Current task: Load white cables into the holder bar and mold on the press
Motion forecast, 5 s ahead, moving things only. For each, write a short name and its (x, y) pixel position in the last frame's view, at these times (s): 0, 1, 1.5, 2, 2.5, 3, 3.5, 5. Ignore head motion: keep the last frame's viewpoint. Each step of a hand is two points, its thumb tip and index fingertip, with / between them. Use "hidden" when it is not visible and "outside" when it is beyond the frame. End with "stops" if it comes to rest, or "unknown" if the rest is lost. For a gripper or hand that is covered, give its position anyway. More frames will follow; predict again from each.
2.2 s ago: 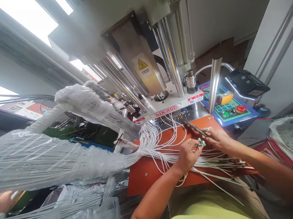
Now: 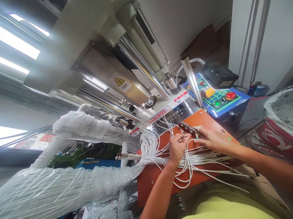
small bunch of white cables: (188, 160) (189, 159) (188, 158) (187, 155) (187, 156) (188, 156) (188, 156) (186, 153)
left hand: (190, 137)/(190, 135) (188, 139)/(194, 136) (191, 135)/(191, 131) (182, 130)/(182, 127) (183, 135)/(187, 132) (184, 134)/(187, 132) (184, 134)/(187, 132) (174, 131)/(173, 131)
right hand: (195, 140)/(194, 134) (194, 139)/(198, 137) (194, 139)/(197, 136) (194, 140)/(195, 135) (194, 139)/(195, 136) (194, 139)/(196, 137) (194, 139)/(200, 138) (194, 139)/(193, 132)

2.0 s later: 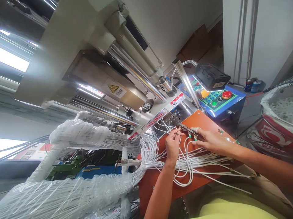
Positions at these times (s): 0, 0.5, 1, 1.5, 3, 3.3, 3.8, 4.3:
left hand: (180, 132)/(181, 130) (182, 137)/(186, 134) (182, 137)/(185, 134) (182, 137)/(185, 134) (172, 134)/(171, 134) (179, 133)/(182, 133) (179, 131)/(183, 131) (184, 134)/(183, 124)
right hand: (193, 142)/(193, 136) (193, 142)/(193, 138) (192, 141)/(195, 138) (193, 141)/(199, 140) (193, 141)/(191, 134) (193, 141)/(192, 133) (193, 141)/(192, 135) (200, 143)/(197, 136)

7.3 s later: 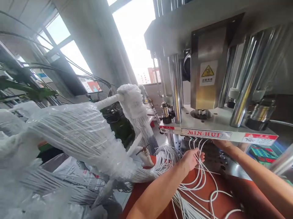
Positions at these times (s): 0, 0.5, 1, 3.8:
small bunch of white cables: (215, 196) (215, 196) (215, 196) (199, 162)
small bunch of white cables: (198, 159) (204, 164) hidden hidden
left hand: (198, 147)/(200, 152) (206, 163)/(207, 172) (162, 135)/(158, 139) (187, 144)/(192, 139)

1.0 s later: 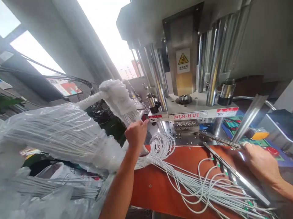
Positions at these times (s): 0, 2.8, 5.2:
metal holder bar: (221, 141) hidden (215, 143)
small bunch of white cables: (211, 176) (187, 140) (190, 148)
left hand: (151, 123)/(148, 127) (175, 128)/(180, 123) unknown

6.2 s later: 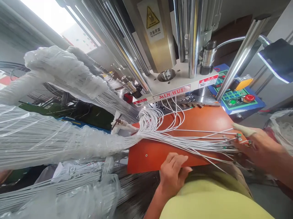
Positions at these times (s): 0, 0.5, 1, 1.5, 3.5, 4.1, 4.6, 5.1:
metal holder bar: (200, 105) (200, 105) (200, 105) (200, 105) (193, 104) (199, 114) (197, 114) (195, 114)
small bunch of white cables: (211, 133) (200, 136) (195, 133) (195, 127) (186, 142) (187, 146) (190, 147) (190, 146)
left hand: (191, 173)/(189, 162) (212, 169)/(204, 149) (213, 166)/(204, 145) (211, 167)/(204, 149) (194, 119)/(192, 119) (200, 123)/(197, 127) (205, 125)/(198, 128) (206, 124)/(198, 126)
right hand: (234, 143)/(228, 125) (209, 137)/(198, 125) (208, 133)/(197, 124) (209, 121)/(199, 115) (208, 107)/(202, 107) (205, 122)/(204, 120) (205, 124)/(201, 120) (206, 123)/(201, 121)

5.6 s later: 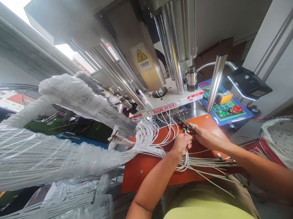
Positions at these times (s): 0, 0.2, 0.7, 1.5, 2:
small bunch of white cables: (185, 159) (185, 159) (184, 153) (185, 154) (186, 155)
left hand: (196, 136)/(188, 138) (196, 135)/(190, 138) (184, 127)/(185, 130) (190, 134)/(191, 132) (188, 133)/(192, 133)

